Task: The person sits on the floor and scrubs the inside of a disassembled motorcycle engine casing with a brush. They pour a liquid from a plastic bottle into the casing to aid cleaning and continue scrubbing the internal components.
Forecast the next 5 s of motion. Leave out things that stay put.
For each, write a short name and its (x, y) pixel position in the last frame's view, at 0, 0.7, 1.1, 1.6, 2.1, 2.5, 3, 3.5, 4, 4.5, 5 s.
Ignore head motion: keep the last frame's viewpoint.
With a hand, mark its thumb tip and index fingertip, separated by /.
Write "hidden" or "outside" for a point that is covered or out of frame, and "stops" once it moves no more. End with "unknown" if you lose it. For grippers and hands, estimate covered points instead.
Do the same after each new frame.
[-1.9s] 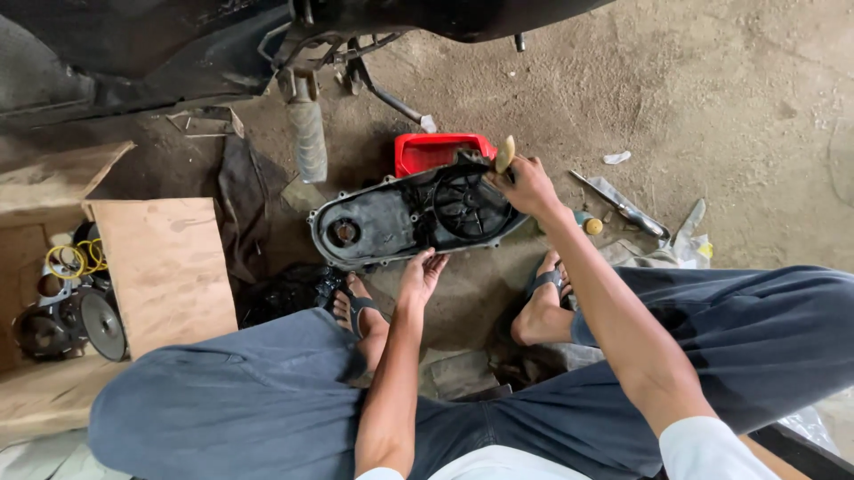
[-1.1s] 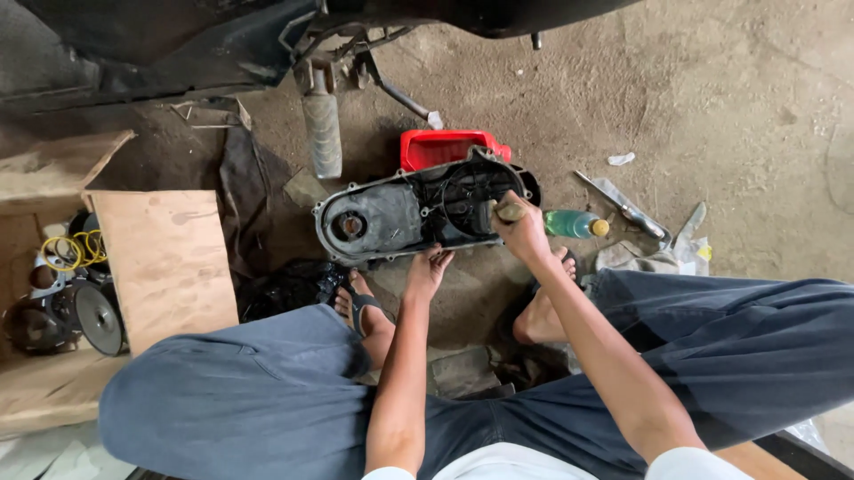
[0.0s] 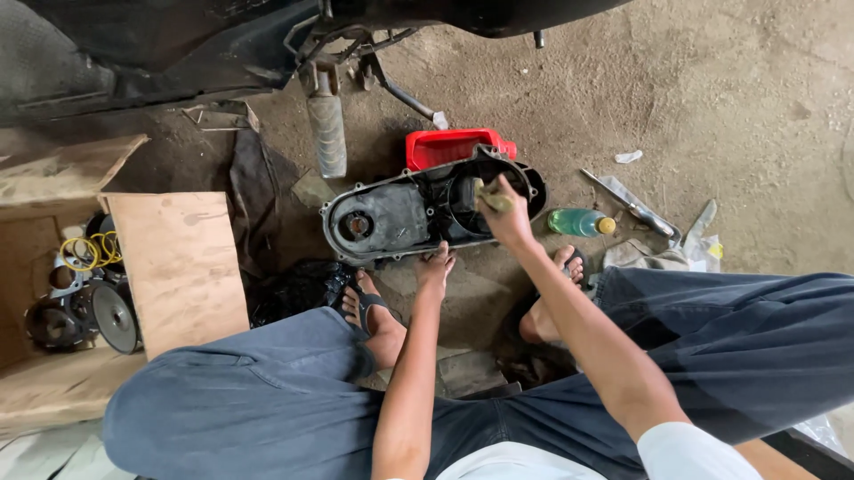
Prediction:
wooden-handled paintbrush: (486, 197) (480, 184) (480, 195) (490, 224) (420, 234) (396, 238) stops
plastic bottle of green liquid with yellow cap: (578, 223) (578, 223) (578, 223) (578, 223) (578, 223) (580, 228) (540, 270) (534, 267) (530, 265) (539, 273) (530, 275)
left hand: (445, 241)/(431, 250) (447, 244)/(434, 251) (444, 242)/(434, 250) (445, 238)/(439, 252) (417, 224)/(396, 233) (398, 235)/(376, 235) (455, 237)/(449, 219) (469, 257)/(471, 236) (473, 262)/(474, 238) stops
right hand: (477, 192)/(482, 187) (470, 191)/(476, 185) (467, 204)/(473, 192) (490, 219)/(496, 215) (523, 267)/(556, 252) (560, 225)/(588, 223) (512, 267)/(541, 244) (500, 260)/(530, 254) (495, 253)/(520, 250) (503, 256)/(535, 256) (492, 262)/(524, 257)

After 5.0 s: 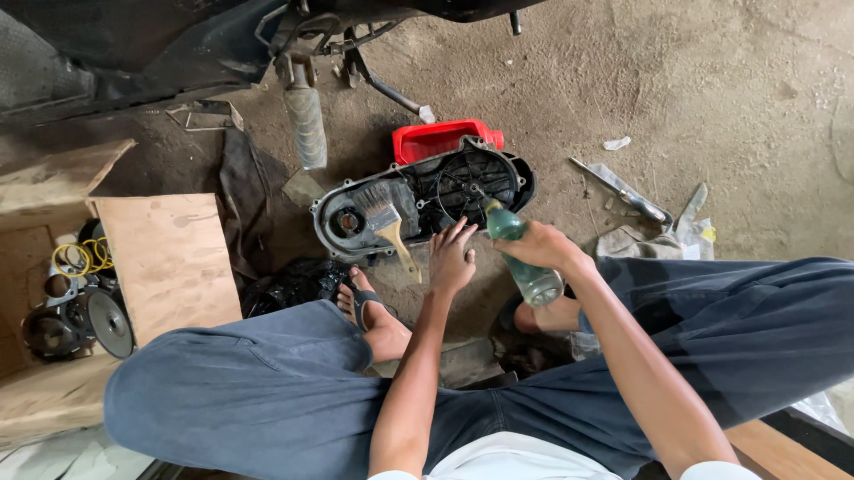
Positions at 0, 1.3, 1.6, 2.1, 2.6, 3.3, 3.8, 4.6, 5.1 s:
plastic bottle of green liquid with yellow cap: (522, 253) (514, 252) (519, 253) (519, 252) (533, 242) (543, 232) (554, 224) (538, 257) (513, 252)
left hand: (471, 253)/(476, 226) (466, 247)/(462, 219) (469, 249)/(464, 222) (466, 248)/(459, 219) (470, 254)/(477, 225) (470, 256)/(475, 224) (470, 254)/(473, 225) (496, 249)/(504, 217) (495, 252)/(505, 229)
right hand: (488, 248)/(521, 243) (476, 252)/(515, 235) (481, 256)/(517, 231) (486, 258)/(511, 226) (516, 263)/(525, 224) (524, 248)/(536, 217) (536, 234)/(547, 213) (513, 241)/(525, 259) (500, 238)/(527, 248)

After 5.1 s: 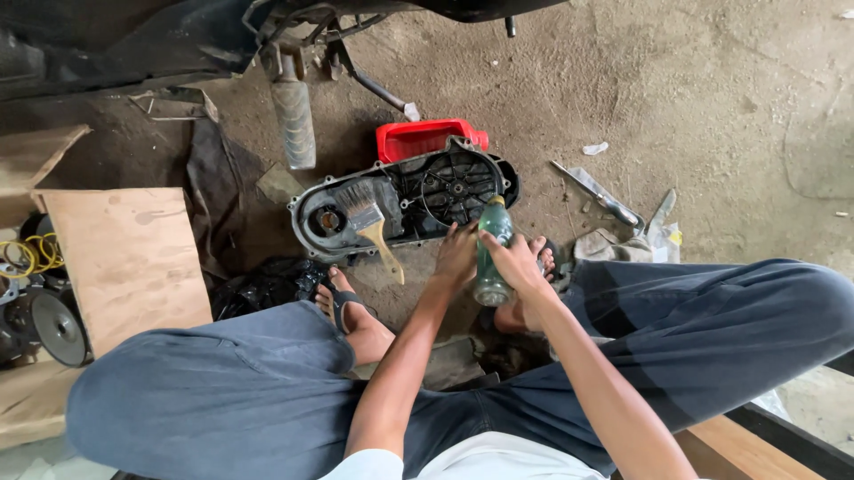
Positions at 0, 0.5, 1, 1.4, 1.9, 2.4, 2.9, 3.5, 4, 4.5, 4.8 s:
plastic bottle of green liquid with yellow cap: (494, 251) (494, 243) (485, 237) (474, 247) (467, 244) (475, 241) (494, 262) (486, 250) (503, 241) (494, 235) (488, 237)
left hand: (474, 251)/(484, 229) (474, 237)/(482, 225) (465, 240)/(468, 225) (426, 216)/(416, 187) (414, 216)/(401, 185) (412, 221)/(403, 190) (405, 228)/(402, 213) (415, 255)/(409, 238) (430, 255)/(425, 233) (442, 255)/(440, 230) (444, 254)/(441, 230)
right hand: (481, 237)/(506, 248) (477, 227)/(504, 238) (470, 231)/(496, 227) (457, 251)/(474, 227) (441, 256)/(466, 218) (451, 248)/(480, 222) (463, 276)/(484, 237) (475, 274)/(484, 234) (488, 266)/(501, 232) (481, 256)/(490, 206) (475, 252)/(488, 204)

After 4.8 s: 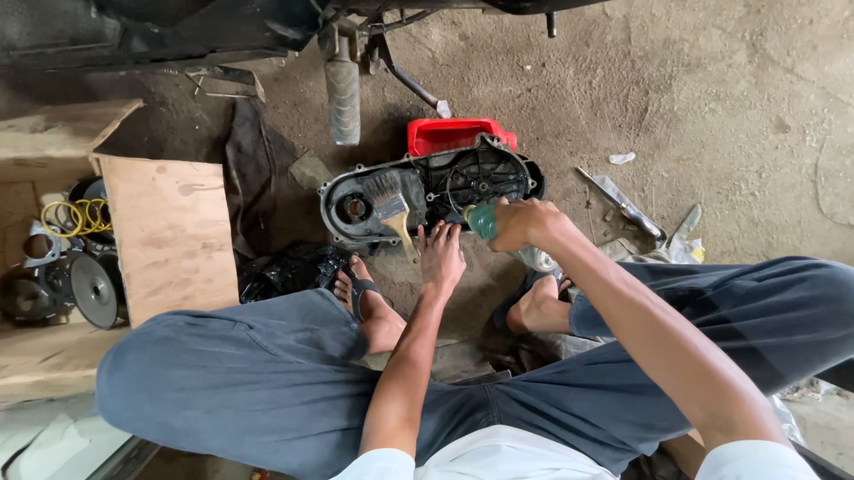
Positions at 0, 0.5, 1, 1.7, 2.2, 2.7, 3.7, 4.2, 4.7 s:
plastic bottle of green liquid with yellow cap: (508, 235) (502, 236) (497, 239) (510, 227) (498, 224) (493, 221) (533, 241) (556, 235) (545, 236)
left hand: (459, 252)/(458, 227) (458, 246)/(457, 221) (446, 232)/(434, 199) (453, 231)/(438, 200) (459, 233)/(452, 215) (460, 233)/(453, 218) (463, 248)/(470, 218) stops
right hand: (495, 248)/(509, 203) (487, 250)/(504, 205) (475, 251)/(493, 206) (484, 238)/(509, 200) (475, 235)/(501, 201) (472, 234)/(499, 199) (514, 258)/(533, 217) (538, 251)/(553, 208) (527, 248)/(545, 207)

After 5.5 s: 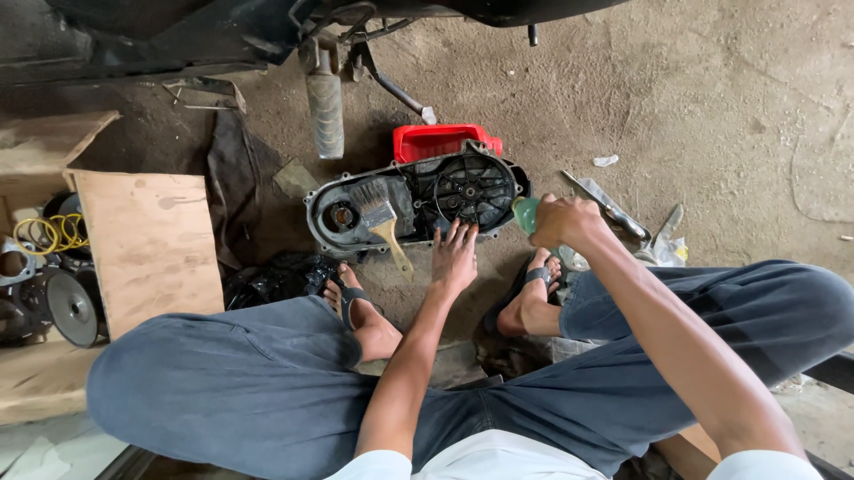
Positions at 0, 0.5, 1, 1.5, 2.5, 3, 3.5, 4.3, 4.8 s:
plastic bottle of green liquid with yellow cap: (551, 229) (552, 227) (528, 239) (493, 248) (490, 240) (495, 234) (481, 242) (466, 244) (467, 245)
left hand: (471, 260)/(475, 226) (473, 259)/(476, 227) (475, 255)/(478, 225) (475, 247)/(479, 222) (471, 251)/(473, 230) (473, 254)/(474, 227) (458, 236)/(440, 191) (433, 213)/(415, 182) (427, 212)/(408, 180)
right hand: (532, 241)/(557, 212) (538, 236)/(560, 213) (514, 232)/(518, 229) (481, 222)/(491, 242) (463, 231)/(483, 235) (465, 230)/(489, 226) (456, 244)/(482, 229) (448, 251)/(456, 231) (450, 254)/(462, 234)

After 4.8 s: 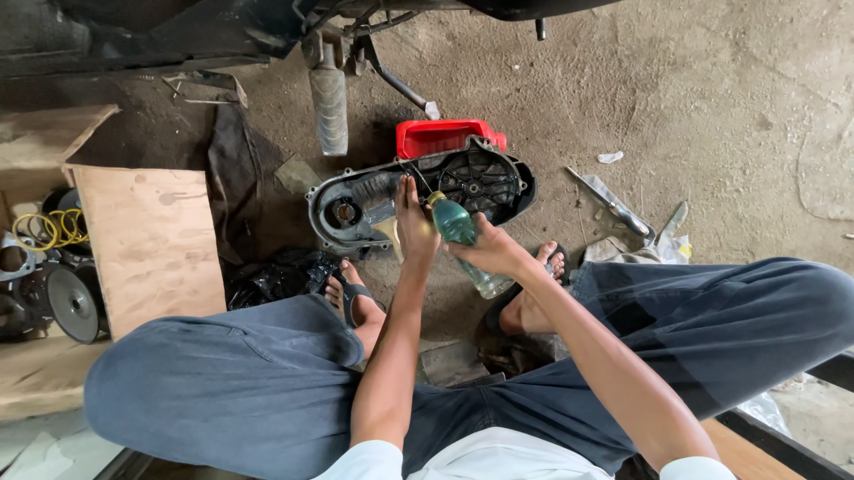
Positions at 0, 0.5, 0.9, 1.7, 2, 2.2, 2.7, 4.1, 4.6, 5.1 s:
plastic bottle of green liquid with yellow cap: (470, 244) (456, 246) (463, 244) (500, 246) (495, 238) (486, 234) (485, 239) (509, 223) (479, 231) (536, 225)
left hand: (430, 210)/(410, 177) (417, 206)/(401, 180) (422, 212)/(404, 173) (432, 253)/(426, 229) (443, 257)/(437, 228) (440, 256)/(427, 221) (436, 249)/(416, 209) (437, 241)/(427, 207) (432, 237)/(421, 205) (376, 219)/(352, 217)
right hand: (453, 253)/(465, 233) (438, 253)/(462, 231) (447, 250)/(464, 231) (485, 268)/(495, 233) (486, 265)/(491, 230) (467, 261)/(479, 209) (463, 255)/(477, 208) (481, 228)/(507, 210) (457, 239)/(482, 213) (513, 234)/(544, 203)

